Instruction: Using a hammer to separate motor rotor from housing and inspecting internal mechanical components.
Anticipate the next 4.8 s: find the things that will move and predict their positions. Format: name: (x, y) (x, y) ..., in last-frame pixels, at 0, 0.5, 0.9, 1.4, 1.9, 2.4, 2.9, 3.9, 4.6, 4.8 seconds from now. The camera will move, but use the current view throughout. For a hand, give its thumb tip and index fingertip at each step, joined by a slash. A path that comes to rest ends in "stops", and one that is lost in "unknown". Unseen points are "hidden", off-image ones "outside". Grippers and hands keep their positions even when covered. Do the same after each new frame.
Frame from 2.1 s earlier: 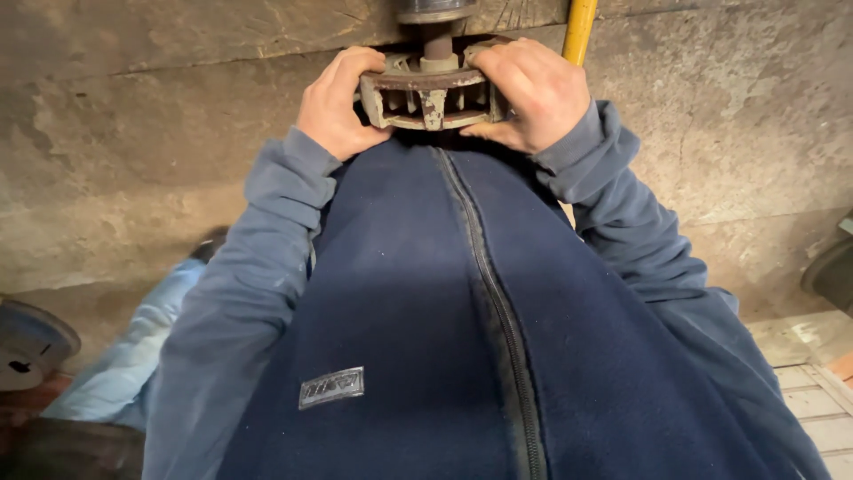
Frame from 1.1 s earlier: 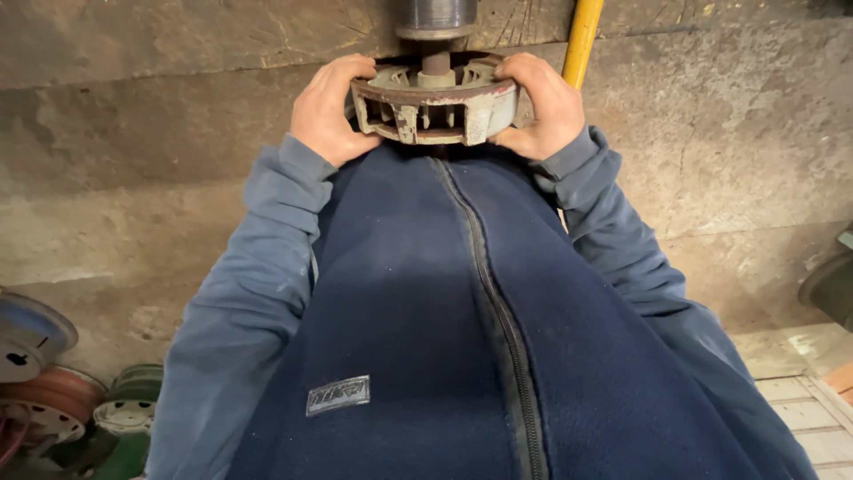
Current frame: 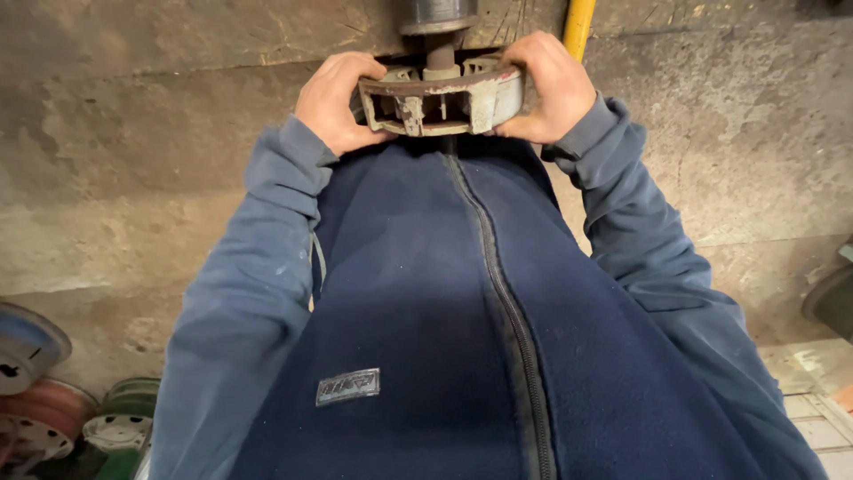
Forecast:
motor rotor with grey end housing: (440, 77) (443, 80) (442, 77) (444, 77) (443, 77) (442, 75) (449, 60) (446, 82) stops
left hand: (390, 127)/(378, 73) (386, 133)/(386, 79) (396, 134)/(388, 73) (396, 135)/(393, 74) (392, 139)/(396, 68) (387, 133)/(396, 58) (442, 153)/(453, 66) (404, 137)/(399, 80) (412, 147)/(401, 83) (412, 148)/(402, 82)
right hand: (496, 121)/(508, 61) (506, 125)/(504, 64) (504, 120)/(499, 60) (507, 122)/(499, 72) (502, 120)/(500, 65) (507, 125)/(500, 62) (477, 147)/(499, 54) (477, 128)/(493, 72) (486, 135)/(496, 81) (482, 135)/(496, 76)

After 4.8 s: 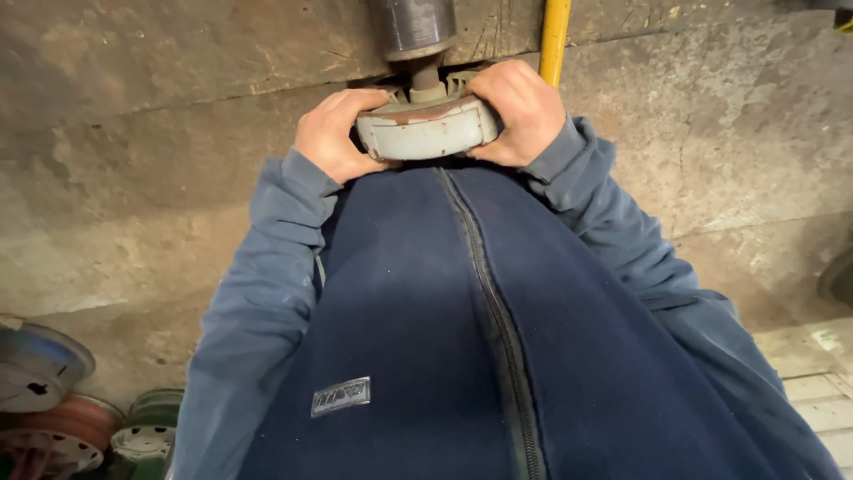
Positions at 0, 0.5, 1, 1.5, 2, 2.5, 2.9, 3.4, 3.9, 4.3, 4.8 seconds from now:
motor rotor with grey end housing: (426, 93) (425, 91) (423, 89) (423, 90) (423, 96) (424, 95) (422, 96) (422, 93) (425, 87) (418, 53) (438, 51)
left hand: (396, 160)/(381, 98) (390, 157)/(378, 97) (392, 157)/(378, 94) (392, 155)/(379, 91) (391, 158)/(382, 93) (394, 158)/(384, 93) (393, 159)/(382, 97) (394, 162)/(386, 94) (393, 157)/(382, 90) (410, 165)/(428, 82) outside
right hand: (462, 145)/(469, 88) (463, 136)/(471, 83) (455, 141)/(468, 84) (457, 150)/(462, 86) (461, 160)/(455, 89) (463, 159)/(459, 88) (464, 160)/(457, 91) (464, 158)/(456, 87) (459, 146)/(462, 77) (480, 135)/(506, 73) (374, 156)/(459, 108)

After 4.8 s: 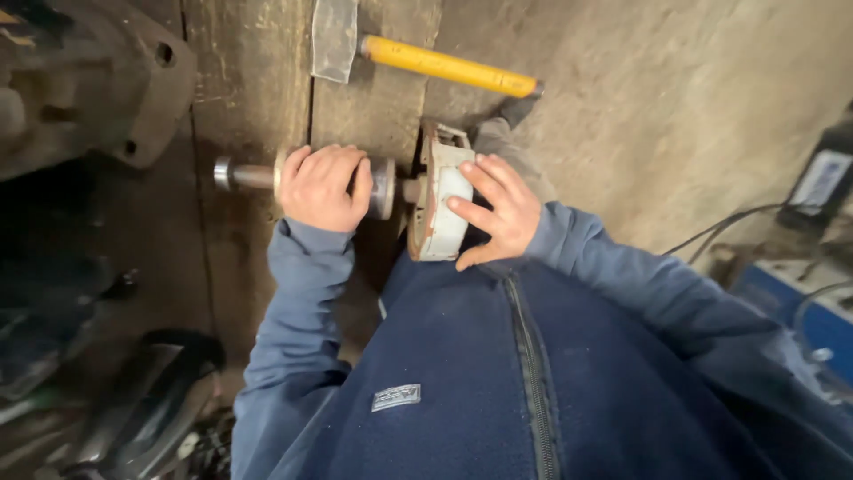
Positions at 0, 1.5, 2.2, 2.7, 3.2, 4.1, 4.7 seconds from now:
motor rotor with grey end housing: (407, 189) (409, 168) (393, 180) (410, 179) stops
left hand: (365, 160)/(361, 156) (384, 119)/(363, 132) (373, 125)/(366, 127) (382, 133)/(366, 140) (379, 134)/(367, 139) (378, 135)/(375, 136) (378, 139)/(374, 137)
right hand: (461, 267)/(455, 193) (485, 183)/(490, 159) (480, 266)/(478, 252) (443, 242)/(501, 167) (427, 251)/(478, 194) (431, 251)/(480, 186) (438, 250)/(485, 179)

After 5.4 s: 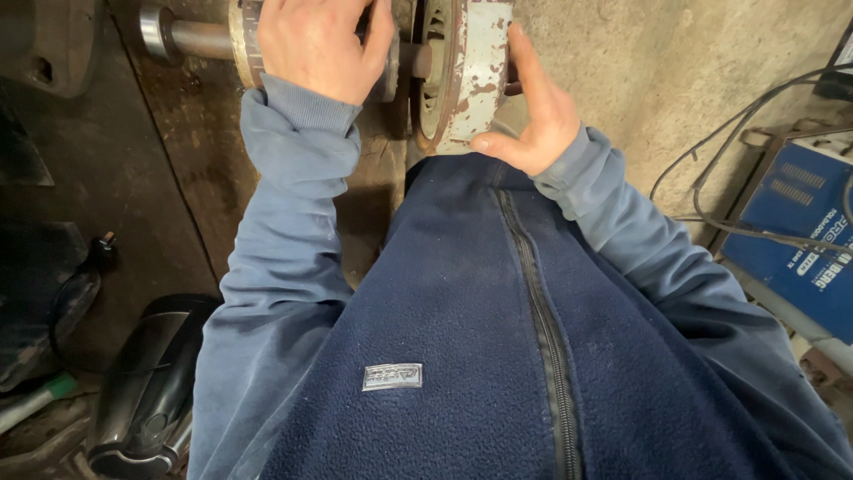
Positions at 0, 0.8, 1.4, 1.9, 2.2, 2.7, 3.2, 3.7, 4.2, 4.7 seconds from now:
right hand: (474, 146)/(525, 33) (477, 141)/(526, 29) (473, 148)/(525, 36) (471, 151)/(523, 40) (468, 155)/(519, 50) (467, 159)/(517, 61) (471, 156)/(521, 49) (502, 86)/(506, 47) (524, 35)/(521, 60) (517, 29)/(523, 56)

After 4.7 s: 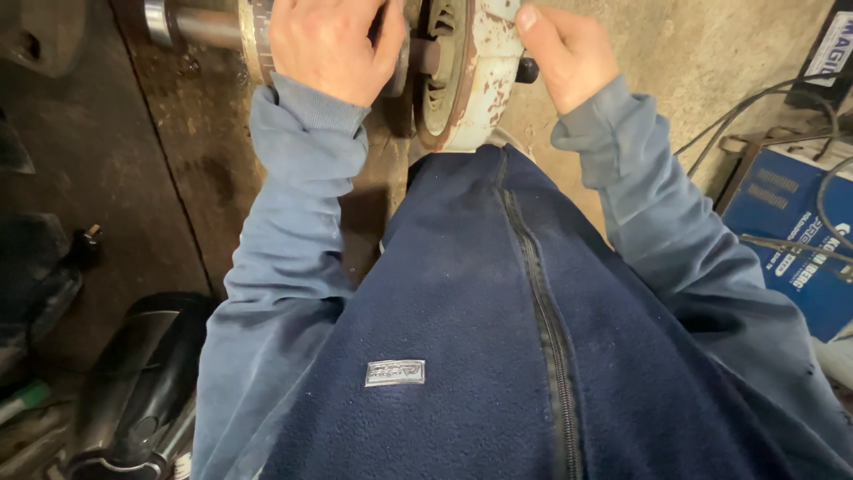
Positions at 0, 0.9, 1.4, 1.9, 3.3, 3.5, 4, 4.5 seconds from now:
left hand: (389, 2)/(382, 4) outside outside outside outside outside outside outside
right hand: (527, 18)/(530, 47) (477, 150)/(504, 92) (495, 138)/(525, 76) (487, 154)/(534, 58) (486, 96)/outside (496, 46)/outside (486, 85)/outside (471, 111)/outside

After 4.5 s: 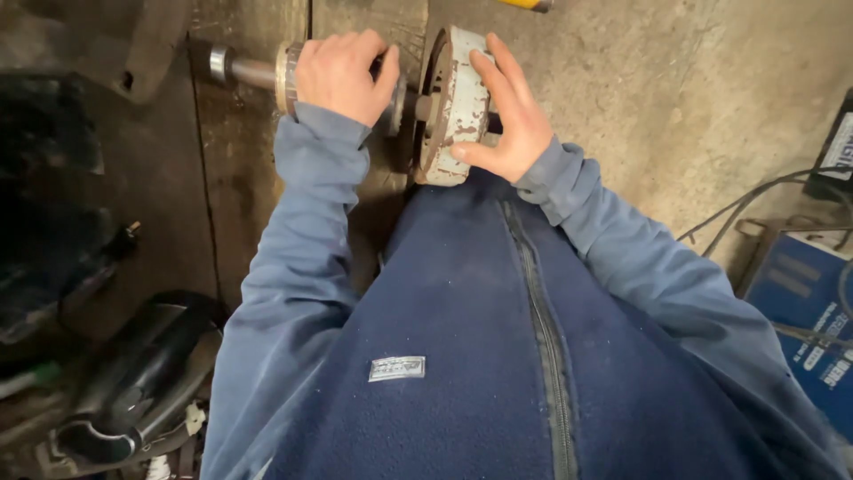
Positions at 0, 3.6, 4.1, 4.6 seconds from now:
motor rotor with grey end housing: (420, 104) (431, 116) (435, 104) (442, 82)
right hand: (454, 151)/(480, 51) (484, 149)/(517, 78) (474, 174)/(499, 95) (539, 146)/(530, 101)

